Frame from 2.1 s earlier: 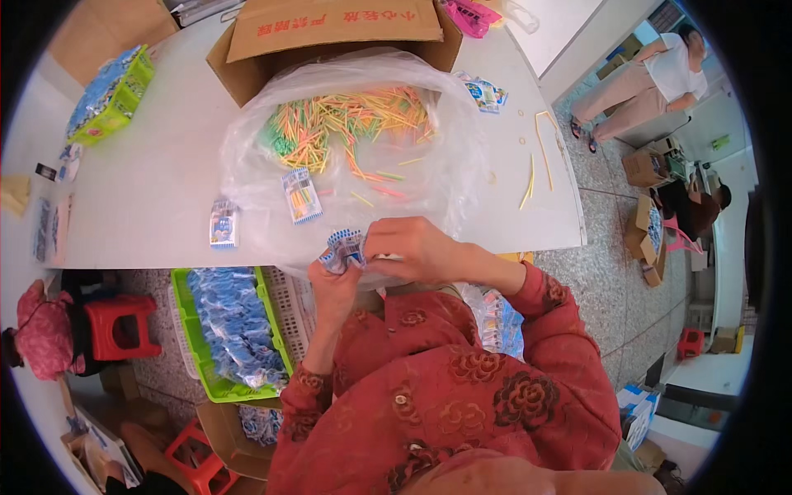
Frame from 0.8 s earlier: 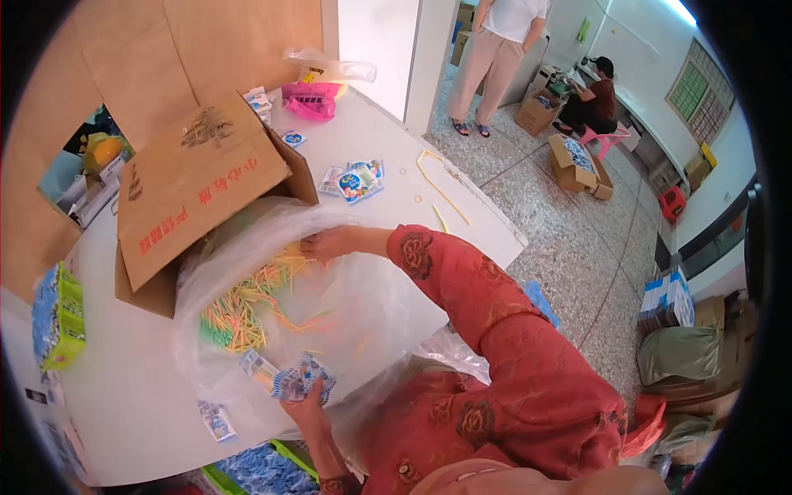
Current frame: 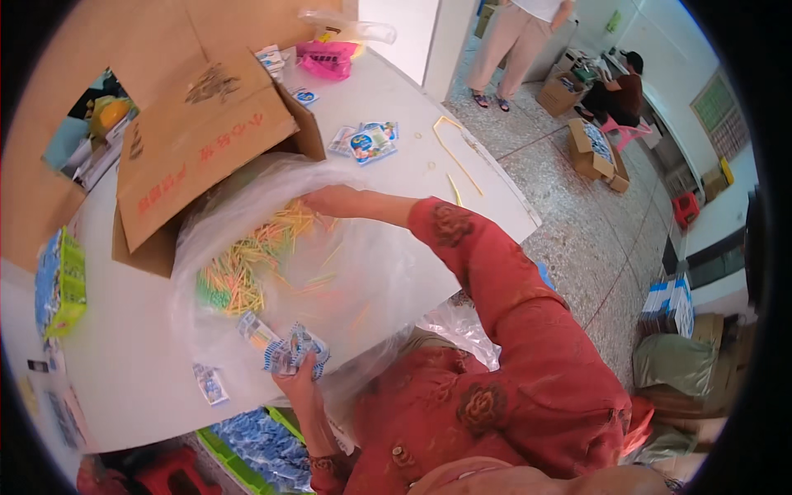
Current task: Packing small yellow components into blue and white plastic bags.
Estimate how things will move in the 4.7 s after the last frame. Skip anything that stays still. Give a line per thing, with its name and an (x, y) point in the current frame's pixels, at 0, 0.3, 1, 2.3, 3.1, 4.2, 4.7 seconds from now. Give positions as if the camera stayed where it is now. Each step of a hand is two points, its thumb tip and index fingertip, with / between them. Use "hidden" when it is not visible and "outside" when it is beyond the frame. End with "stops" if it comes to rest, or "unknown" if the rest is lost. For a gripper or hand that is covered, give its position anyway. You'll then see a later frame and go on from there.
blue and white plastic bag: (309, 348) (315, 349) (314, 323) (315, 326) (334, 323) (333, 314) (334, 311)
blue and white plastic bag: (281, 358) (288, 350) (290, 335) (292, 317) (309, 325) stops
bunch of thin colored sticks: hidden (321, 239) (325, 237) (363, 224) (350, 243) (372, 235) (346, 273)
left hand: (309, 355)/(283, 338) (310, 352)/(284, 335) (315, 333)/(301, 324) (314, 319)/(297, 306) (335, 328)/(318, 310) stops
right hand: (307, 211)/(311, 208) (315, 250)/(325, 247) (320, 249)/(319, 251) (353, 240)/(353, 242) (341, 256)/(345, 258) (367, 241)/(360, 239) (342, 285)/(335, 283)

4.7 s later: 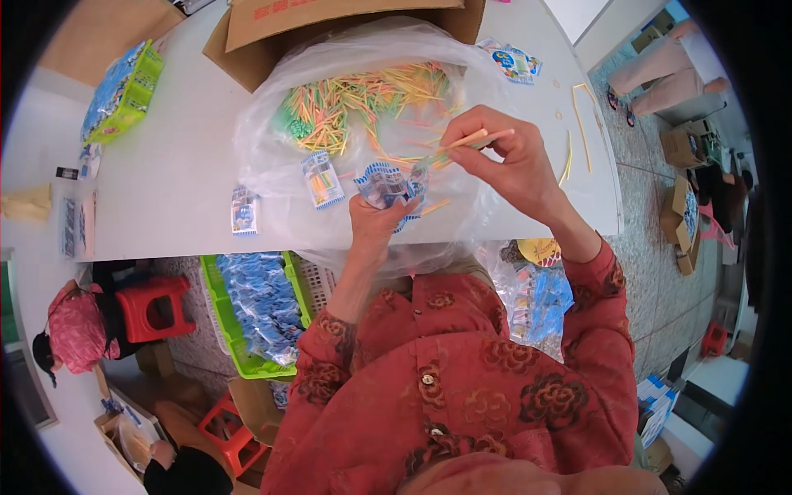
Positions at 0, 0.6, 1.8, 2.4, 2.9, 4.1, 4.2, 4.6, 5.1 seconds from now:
bunch of thin colored sticks: (468, 144) (438, 140) (456, 138) (462, 147) (457, 142) (442, 145) (444, 150) (437, 161) (424, 158)
right hand: (456, 153)/(451, 147) (430, 153)/(428, 149) (448, 148)/(446, 147) (459, 140)/(450, 143) (452, 140)/(445, 139) (433, 152)/(432, 151) (435, 159)/(433, 158) (428, 177)/(422, 166) (423, 145)/(410, 140)

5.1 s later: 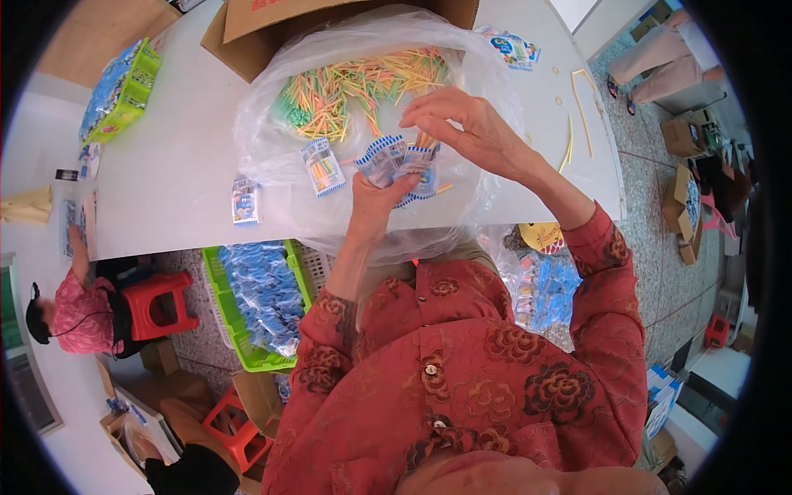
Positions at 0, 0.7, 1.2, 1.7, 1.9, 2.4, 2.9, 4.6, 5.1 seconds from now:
blue and white plastic bag: (420, 168) (416, 163) (426, 150) (379, 173) (326, 173) stops
blue and white plastic bag: hidden hidden hidden hidden hidden (336, 206) (357, 205) hidden (350, 201)
blue and white plastic bag: (384, 161) (377, 157) (370, 166) (328, 210) (318, 225) (328, 214) (345, 214) hidden (337, 208)
left hand: (416, 178)/(409, 155) (405, 174)/(399, 150) (387, 167)/(387, 156) (327, 201)/(337, 193) (310, 214)/(326, 208) (352, 202)/(352, 195) (374, 213)/(369, 198) unknown
right hand: (423, 127)/(410, 123) (445, 132)/(429, 122) (443, 144)/(437, 139) (386, 155)/(381, 152) (334, 167)/(330, 164) (360, 199)/(354, 184) (382, 196)/(384, 184) (440, 72)/(427, 66) (437, 71)/(424, 65)

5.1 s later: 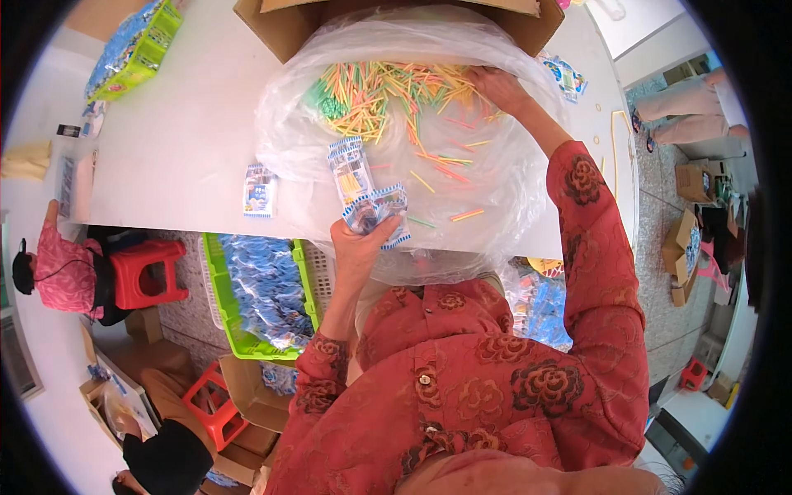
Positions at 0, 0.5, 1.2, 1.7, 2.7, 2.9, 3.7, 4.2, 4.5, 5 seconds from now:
blue and white plastic bag: (379, 213) (383, 214) (417, 195) (428, 185) (439, 165) (443, 166) (447, 157) (424, 166) (431, 171) (430, 176)
blue and white plastic bag: (364, 219) (368, 221) (402, 202) (413, 184) (412, 153) (414, 156) (431, 156) (409, 163) stops
bunch of thin colored sticks: hidden (467, 109) (490, 140) (479, 179) (447, 134) (451, 135) (448, 142) (447, 147) hidden hidden
left hand: (394, 219)/(388, 205) (400, 222)/(394, 207) (434, 204)/(429, 189) (447, 196)/(442, 181) (449, 170)/(445, 151) (450, 172)/(446, 154) (452, 174)/(448, 157) (435, 180)/(432, 165) (433, 178)/(431, 161) (437, 176)/(430, 155)
right hand: (481, 83)/(469, 73) (463, 117)/(466, 116) (481, 147)/(479, 140) (474, 183)/(475, 171) (471, 126)/(457, 113) (468, 139)/(458, 129) (462, 133)/(459, 129) (453, 124)/(439, 133) (442, 132)/(431, 140) (447, 150)/(433, 146)

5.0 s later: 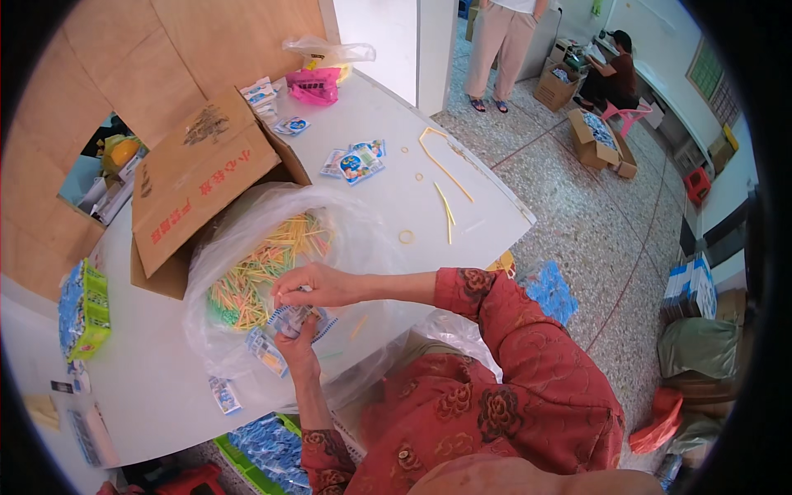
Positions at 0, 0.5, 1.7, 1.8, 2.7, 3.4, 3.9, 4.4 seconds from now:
blue and white plastic bag: (303, 322) (303, 323) (309, 314) (306, 306) (308, 305) (266, 351) stops
blue and white plastic bag: (286, 323) (286, 325) (295, 328) (295, 325) (271, 407) (286, 387) (297, 372) (305, 371)
left hand: (310, 318)/(297, 307) (311, 320)/(297, 308) (312, 322)/(308, 311) (305, 322)/(304, 312) (260, 406)/(267, 396) (287, 386)/(290, 379) (307, 373)/(304, 363) (313, 371)/(311, 369)
right hand: (283, 305)/(280, 306) (288, 306)/(280, 303) (315, 290)/(311, 295) (312, 283)/(309, 288) (316, 283)/(310, 286) (277, 361)/(265, 355) (302, 367)/(279, 358) (315, 364)/(290, 357)

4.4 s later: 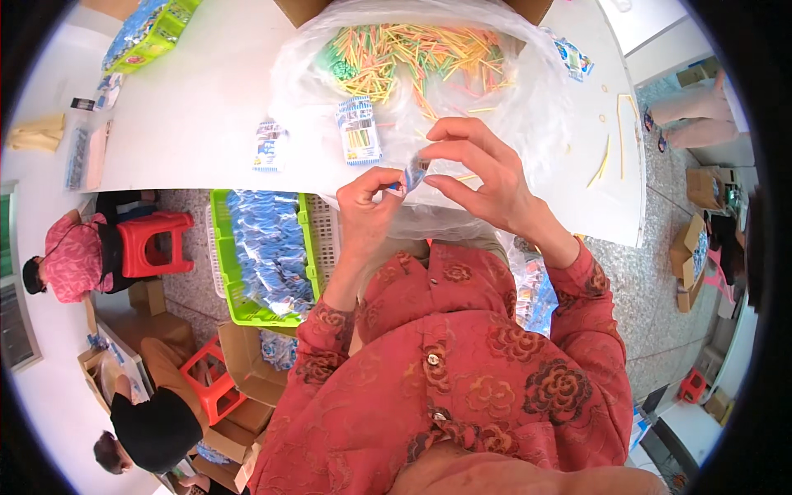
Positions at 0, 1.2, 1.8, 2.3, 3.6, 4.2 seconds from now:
blue and white plastic bag: (410, 177) (396, 171) (385, 167) (390, 163) (425, 159) (435, 164)
bunch of thin colored sticks: hidden hidden hidden hidden (487, 94) (481, 145)
left hand: (406, 184)/(405, 180) (404, 183)/(401, 165) (392, 177)/(387, 159) (397, 175)/(392, 155) (425, 176)/(420, 167) (438, 177)/(437, 169)
right hand: (437, 179)/(427, 151) (475, 90)/(471, 83) (484, 54)/(473, 45) (485, 59)/(474, 45) (478, 95)/(475, 94) (470, 158)/(467, 145)

